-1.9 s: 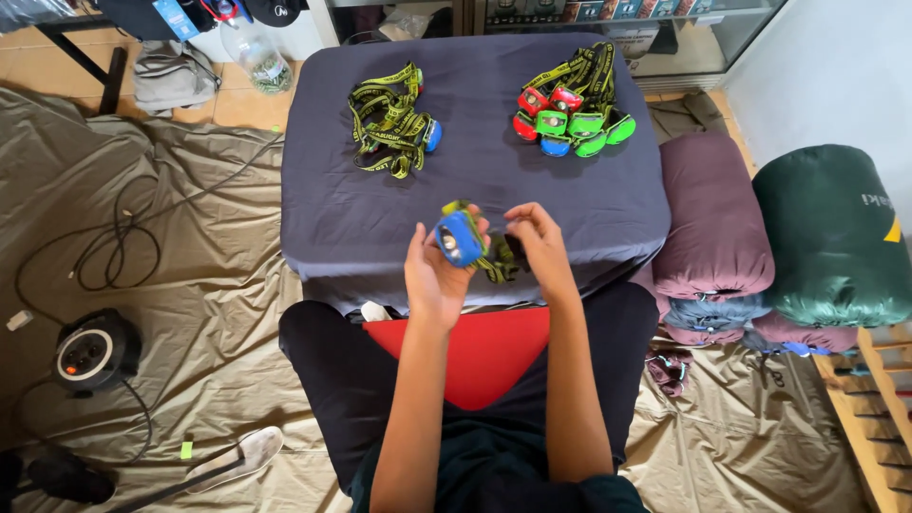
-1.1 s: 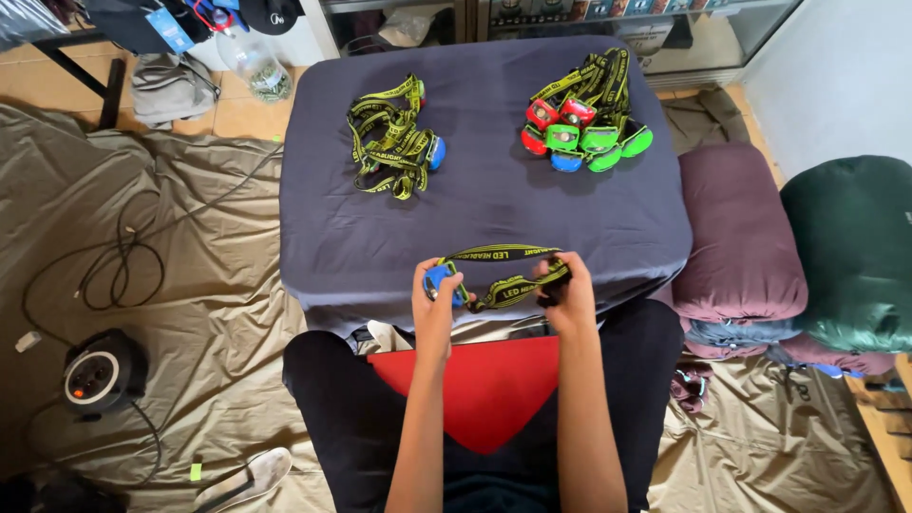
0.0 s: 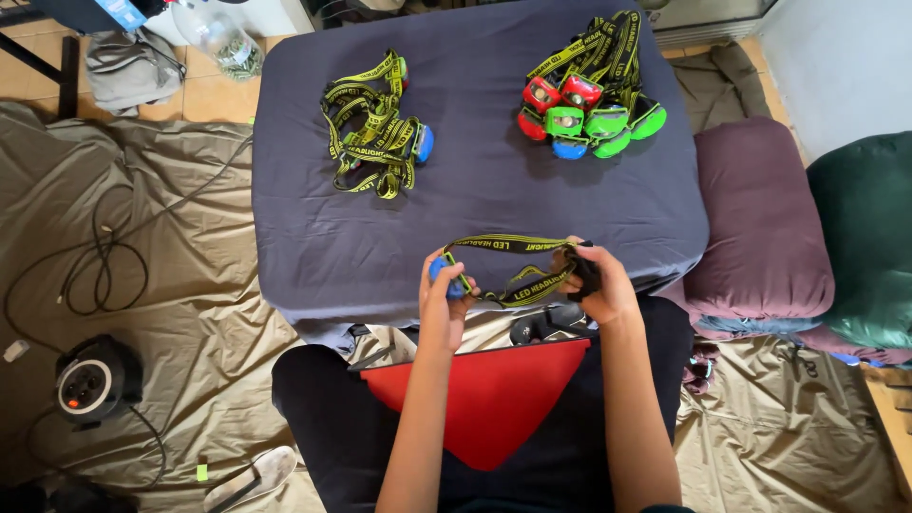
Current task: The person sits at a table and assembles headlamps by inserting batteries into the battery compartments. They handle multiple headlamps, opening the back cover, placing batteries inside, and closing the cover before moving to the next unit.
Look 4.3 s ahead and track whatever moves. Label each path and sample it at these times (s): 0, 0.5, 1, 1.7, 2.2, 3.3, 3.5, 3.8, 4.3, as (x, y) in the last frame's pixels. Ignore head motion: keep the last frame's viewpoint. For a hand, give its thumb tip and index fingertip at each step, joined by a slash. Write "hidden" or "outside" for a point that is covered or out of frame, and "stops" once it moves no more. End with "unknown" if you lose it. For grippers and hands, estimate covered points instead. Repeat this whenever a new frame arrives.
blue headlamp with yellow-black strap: (450, 276) (469, 284) (476, 259) (500, 247) (539, 227) (629, 96) (631, 93) (621, 96) (621, 96)
small black wiping cloth: (584, 274) (589, 225) (617, 205) (613, 205) (669, 122) (678, 8) (671, 69) (642, 115) (549, 203)
left hand: (462, 265)/(449, 251) (488, 280)/(471, 256) (485, 243)/(468, 239) (512, 252)/(509, 233) (552, 230)/(547, 203) (641, 83)/(617, 72) (621, 72)/(623, 57) (497, 92)/(503, 75) (433, 153)/(408, 127)
right hand: (578, 248)/(571, 247) (580, 218)/(588, 215) (590, 212)/(601, 204) (589, 221)/(595, 208) (635, 133)/(646, 125) (668, 9)/(660, 0) (653, 66)/(651, 58) (630, 105)/(627, 100) (542, 201)/(544, 196)

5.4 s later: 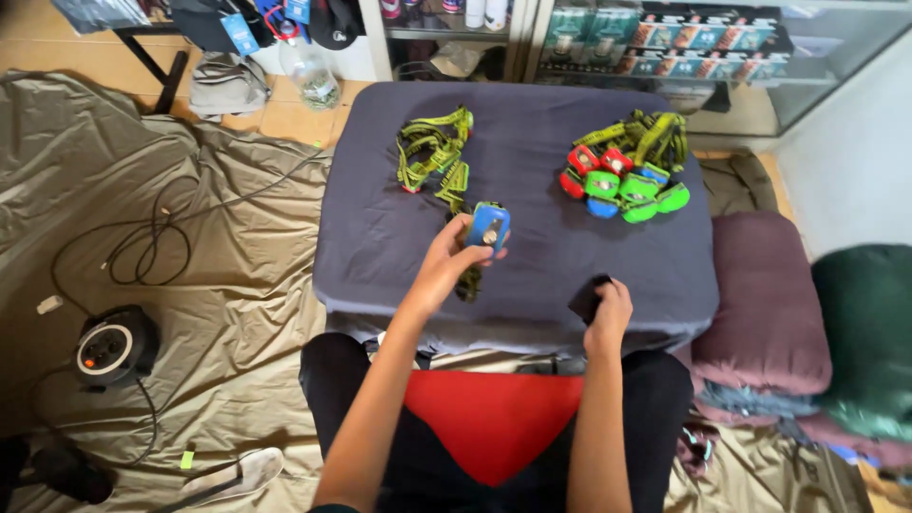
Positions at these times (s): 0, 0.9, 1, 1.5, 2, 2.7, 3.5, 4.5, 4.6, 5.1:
blue headlamp with yellow-black strap: (489, 228) (571, 309) (571, 312) (575, 316) (587, 338) (695, 360) (682, 358) (675, 379) (664, 372) (677, 382)
small black wiping cloth: (589, 299) (605, 356) (605, 358) (601, 357) (615, 363) (756, 391) (757, 437) (742, 408) (727, 409) (735, 408)
left hand: (493, 246)/(489, 225) (568, 317)/(575, 293) (577, 321)/(580, 297) (588, 342)/(574, 306) (616, 385)/(606, 347) (708, 387)/(703, 353) (680, 367)/(682, 338) (669, 383)/(677, 355) (652, 366)/(668, 336) (667, 375)/(679, 345)
right hand: (603, 287)/(604, 280) (593, 395)/(584, 383) (606, 399)/(588, 375) (603, 367)/(608, 345) (630, 353)/(612, 336) (741, 398)/(746, 387) (808, 433)/(808, 426) (741, 412)/(741, 400) (729, 410)/(728, 401) (746, 412)/(745, 400)

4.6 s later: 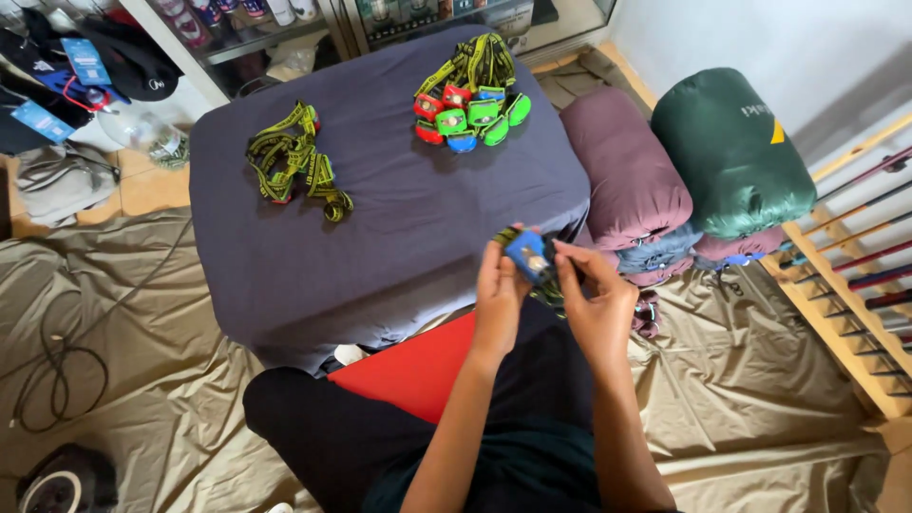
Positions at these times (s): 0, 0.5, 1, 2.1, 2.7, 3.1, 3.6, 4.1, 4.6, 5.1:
blue headlamp with yellow-black strap: (529, 255) (540, 259) (516, 238) (495, 240) (500, 246) (503, 247) (505, 252) (499, 282) (514, 261) (517, 259)
small black wiping cloth: (559, 256) (562, 252) (561, 263) (526, 238) (523, 255) (522, 258) (536, 262) (530, 276) (542, 268) (543, 261)
left hand: (510, 253)/(514, 223) (525, 255)/(526, 227) (503, 248)/(488, 216) (477, 241)/(474, 236) (511, 251)/(497, 243) (509, 251)/(503, 243) (489, 263)/(490, 223) (472, 259)/(493, 251) (499, 280)/(496, 260) (522, 287)/(501, 244)
right hand: (561, 257)/(557, 250) (571, 251)/(566, 242) (550, 258)/(548, 246) (527, 267)/(525, 255) (518, 267)/(522, 243) (520, 264)/(520, 235) (511, 275)/(534, 234) (508, 298)/(522, 264) (538, 277)/(537, 255) (527, 274)/(537, 241)

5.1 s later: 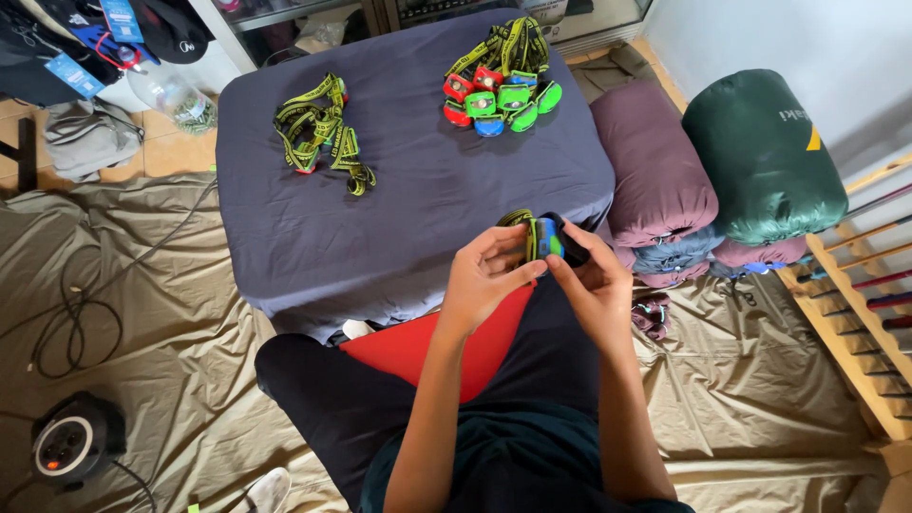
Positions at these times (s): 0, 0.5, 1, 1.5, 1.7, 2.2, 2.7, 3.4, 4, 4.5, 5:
blue headlamp with yellow-black strap: (546, 241) (544, 243) (529, 236) (506, 239) (505, 229) (488, 231) (505, 242) (497, 238) (495, 233) (487, 232) (455, 209)
small black wiping cloth: (571, 245) (574, 233) (559, 243) (530, 224) (520, 236) (501, 227) (529, 249) (517, 215) (518, 234) (508, 242) (456, 274)
left hand: (550, 269)/(531, 225) (530, 254)/(526, 221) (524, 253)/(506, 217) (523, 256)/(505, 223) (517, 251)/(498, 221) (506, 238)/(488, 217) (526, 268)/(505, 232) (519, 251)/(499, 225) (511, 253)/(487, 215) (512, 246)/(485, 213) (456, 226)/(439, 205)
right hand: (554, 257)/(567, 225) (571, 259)/(577, 230) (559, 244)/(563, 230) (529, 263)/(515, 241) (524, 279)/(506, 264) (502, 267)/(491, 258) (516, 247)/(512, 234) (524, 245)/(501, 233) (533, 235)/(521, 213) (523, 245)/(505, 221) (486, 280)/(474, 263)

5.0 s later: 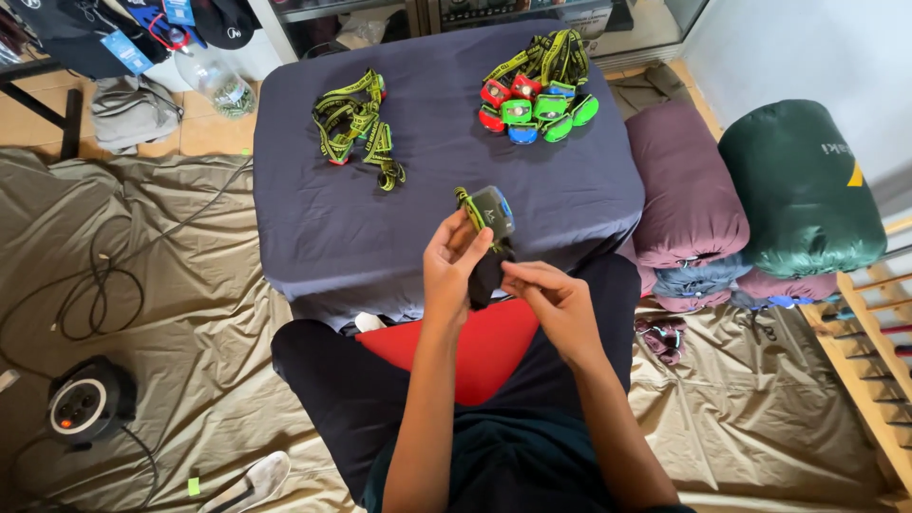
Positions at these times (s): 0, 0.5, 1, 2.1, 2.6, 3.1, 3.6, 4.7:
blue headlamp with yellow-black strap: (490, 212) (523, 222) (536, 235) (526, 252) (543, 251) (528, 240) (509, 223) (501, 228)
small black wiping cloth: (486, 276) (536, 266) (567, 254) (551, 274) (567, 279) (582, 254) (514, 248) (523, 267)
left hand: (491, 229)/(474, 207) (513, 238)/(500, 208) (524, 255)/(514, 212) (515, 239)/(521, 224) (505, 242)/(521, 222) (503, 236)/(513, 216) (492, 240)/(491, 219) (488, 245)/(482, 224)
right hand: (515, 285)/(505, 267) (541, 260)/(552, 244) (545, 249)/(561, 222) (527, 253)/(538, 232) (578, 238)/(563, 239) (607, 241)/(609, 222) (509, 270)/(499, 249) (513, 260)/(507, 254)

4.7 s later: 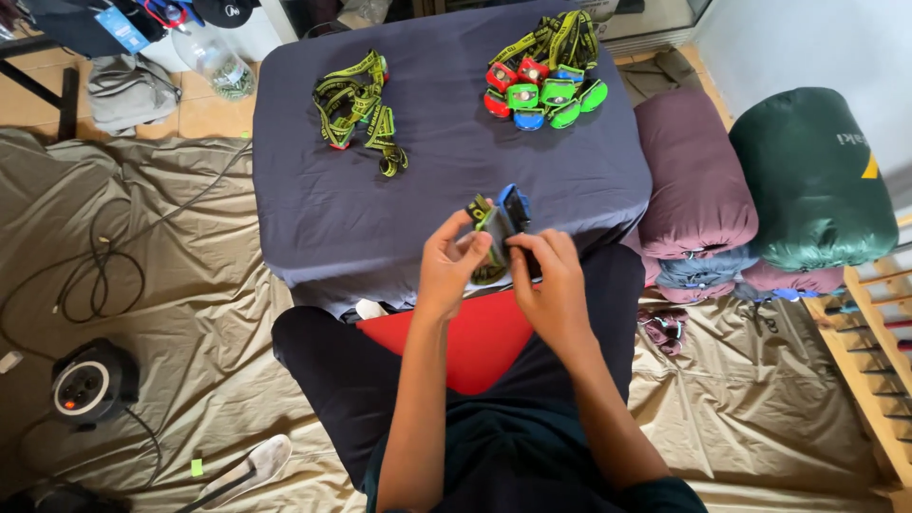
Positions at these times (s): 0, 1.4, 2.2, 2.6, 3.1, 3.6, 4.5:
blue headlamp with yellow-black strap: (506, 217) (485, 229) (501, 220) (497, 217) (496, 220) (504, 222) (503, 227)
small black wiping cloth: (527, 256) (552, 251) (530, 235) (529, 236) (540, 248) (548, 243) (555, 241)
left hand: (491, 233)/(486, 211) (442, 215)/(468, 200) (483, 230)/(492, 209) (473, 228)/(483, 205) (468, 225)/(480, 205) (485, 230)/(491, 208) (478, 228)/(491, 206)
right hand: (517, 250)/(511, 243) (568, 228)/(562, 225) (521, 219)/(520, 209) (511, 226)/(509, 215) (516, 239)/(531, 240) (523, 226)/(536, 234) (530, 225)/(542, 231)

